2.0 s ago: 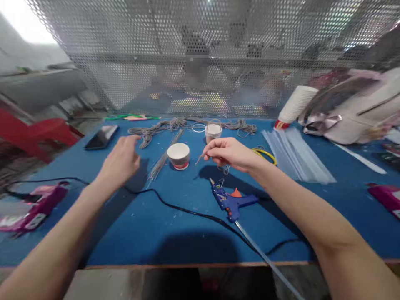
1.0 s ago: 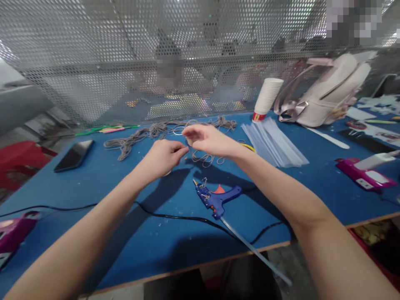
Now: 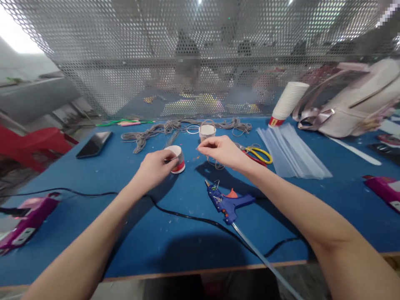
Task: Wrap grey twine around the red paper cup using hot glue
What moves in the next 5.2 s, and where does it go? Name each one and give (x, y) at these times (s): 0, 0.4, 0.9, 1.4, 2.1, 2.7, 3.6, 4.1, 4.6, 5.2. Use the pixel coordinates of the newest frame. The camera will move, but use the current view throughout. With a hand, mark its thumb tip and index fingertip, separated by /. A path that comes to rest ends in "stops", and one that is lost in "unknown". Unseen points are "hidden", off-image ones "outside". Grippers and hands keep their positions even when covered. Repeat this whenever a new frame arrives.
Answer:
red paper cup partly wrapped in grey twine: (176, 159) (183, 167) (186, 162) (185, 161) (180, 156) (182, 160) (192, 167) (196, 166) (189, 164) (192, 170)
single length of grey twine: (216, 164) (215, 172) (214, 184) (214, 176) (215, 165) (217, 164) (230, 150) (230, 150) (228, 151) (226, 151)
left hand: (179, 160)/(177, 166) (177, 160)/(175, 163) (185, 167)/(182, 163) (187, 174)/(183, 165) (172, 154)/(168, 159) (169, 165)/(169, 164) (182, 176)/(183, 171) (184, 174)/(191, 155) (189, 168)/(185, 157) (192, 169)/(190, 158)
right hand: (198, 150)/(197, 153) (194, 159)/(190, 163) (190, 164)/(184, 159) (188, 175)/(190, 181) (195, 251)/(184, 230) (206, 139)/(204, 140) (203, 185)/(191, 151) (200, 177)/(191, 151) (209, 154)/(202, 141) (200, 160)/(198, 157)

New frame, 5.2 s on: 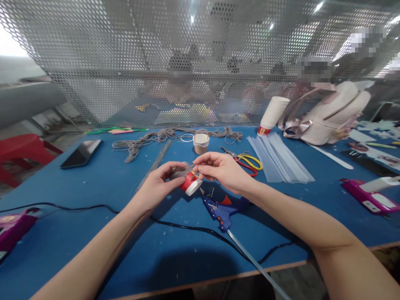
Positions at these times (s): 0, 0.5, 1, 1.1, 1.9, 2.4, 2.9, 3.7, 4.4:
red paper cup partly wrapped in grey twine: (188, 179) (175, 169) (176, 169) (176, 168) (185, 176) (189, 178) stops
blue hot glue gun: (220, 211) (220, 211) (220, 211) (217, 210) (220, 190) (218, 192) (216, 194) (217, 196) (217, 197)
single length of grey twine: (220, 159) (219, 159) (223, 168) stops
left hand: (187, 177)/(186, 167) (176, 169)/(173, 156) (177, 169)/(169, 153) (177, 169)/(170, 155) (187, 176)/(182, 169) (191, 183)/(187, 174) stops
right hand: (196, 169)/(194, 165) (214, 174)/(201, 172) (238, 211)/(223, 204) (237, 213)/(221, 206) (219, 204)/(217, 202) (215, 205)/(219, 207) (215, 204)/(219, 208) (215, 206)/(218, 209) (215, 209)/(219, 211)

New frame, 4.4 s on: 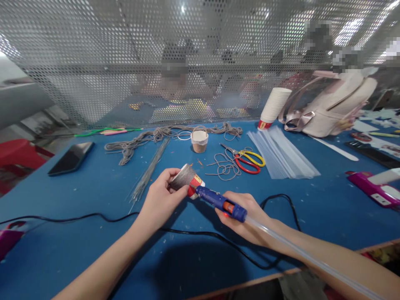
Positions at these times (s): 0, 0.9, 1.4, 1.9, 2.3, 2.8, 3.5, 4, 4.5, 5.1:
red paper cup partly wrapped in grey twine: (188, 180) (187, 180) (188, 179) (188, 178) (188, 178) (189, 179) (187, 180) (187, 180) (167, 164) (174, 168)
blue hot glue gun: (221, 203) (223, 198) (223, 198) (224, 197) (222, 201) (221, 201) (225, 198) (229, 194) (215, 213) (213, 217)
single length of grey twine: (225, 167) (225, 167) (225, 167) (225, 167) (225, 167) (225, 167) (225, 167) (225, 167) (225, 167) (217, 157)
left hand: (190, 186)/(186, 175) (190, 186)/(186, 176) (190, 186)/(186, 176) (189, 185)/(186, 175) (191, 185)/(187, 176) (191, 187)/(188, 175) (189, 186)/(186, 175) (185, 185)/(184, 174) (167, 170)/(160, 157) (174, 174)/(168, 162)
right hand: (218, 212)/(222, 214) (220, 206)/(227, 212) (220, 207)/(226, 213) (220, 207)/(226, 213) (219, 209)/(225, 214) (219, 209)/(224, 214) (221, 206)/(228, 212) (224, 201)/(232, 207) (231, 214)/(217, 209) (210, 172)/(210, 176)

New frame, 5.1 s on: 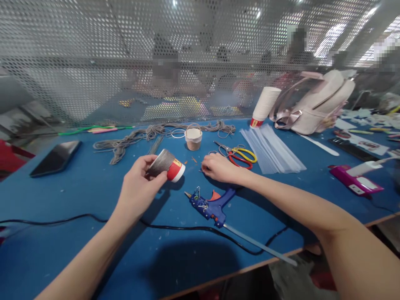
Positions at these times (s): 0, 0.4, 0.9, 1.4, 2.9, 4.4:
red paper cup partly wrapped in grey twine: (168, 166) (171, 170) (172, 175) stops
single length of grey twine: (211, 155) (195, 172) (216, 159) stops
left hand: (168, 172)/(162, 160) (173, 175)/(167, 162) (174, 177)/(171, 165) (177, 179)/(172, 165) stops
right hand: (205, 170)/(205, 173) (190, 171)/(185, 172) (182, 175)/(179, 179) stops

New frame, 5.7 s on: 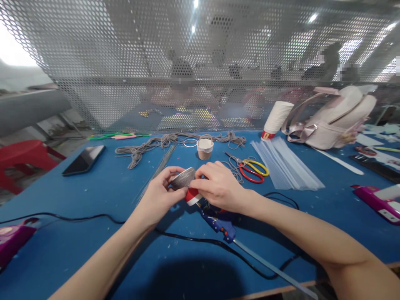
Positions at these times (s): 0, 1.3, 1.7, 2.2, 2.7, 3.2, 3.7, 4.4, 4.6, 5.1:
red paper cup partly wrapped in grey twine: (187, 184) (186, 180) (187, 178) (186, 178) (186, 178) (182, 173) (160, 158) (167, 160) (173, 163) (185, 171)
blue hot glue gun: (221, 225) (221, 225) (221, 225) (221, 225) (221, 225) (221, 225) (221, 225) (228, 218) (236, 183) (226, 194)
left hand: (190, 188)/(186, 174) (190, 187)/(184, 173) (188, 188)/(187, 173) (190, 187)/(185, 173) (189, 185)/(186, 172) (186, 181)/(181, 174) (160, 166)/(144, 159) (167, 168)/(155, 160) (174, 171)/(165, 163) (185, 180)/(179, 172)
right hand: (196, 183)/(191, 189) (193, 183)/(199, 184) (195, 182)/(200, 183) (195, 183)/(199, 184) (198, 180)/(197, 181) (192, 194)/(189, 194) (207, 224)/(196, 205) (236, 223)/(222, 204) (231, 206)/(223, 196) (222, 209)/(220, 204)

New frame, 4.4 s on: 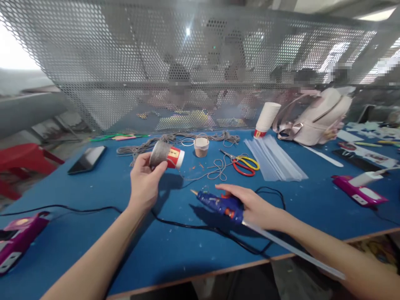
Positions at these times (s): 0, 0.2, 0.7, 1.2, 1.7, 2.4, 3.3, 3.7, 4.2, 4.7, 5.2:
red paper cup partly wrapped in grey twine: (167, 156) (172, 159) (183, 166) (189, 170) (190, 172) (190, 172) (192, 173) stops
blue hot glue gun: (221, 205) (227, 174) (219, 184) (226, 181) (222, 186) (219, 190) (221, 189) (223, 189) (225, 188) (225, 187) (223, 193)
left hand: (167, 162)/(156, 156) (173, 165)/(165, 159) (183, 173)/(178, 167) (188, 178)/(183, 172) (190, 180)/(187, 175) (190, 181)/(187, 176) stops
right hand: (229, 208)/(216, 194) (223, 193)/(217, 186) (215, 196)/(214, 193) (217, 191)/(219, 191) (216, 195)/(221, 198) (215, 198)/(222, 202) (217, 196)/(225, 202) (218, 197)/(226, 203) (220, 196)/(227, 201) (219, 195)/(228, 201) (218, 199)/(228, 204)

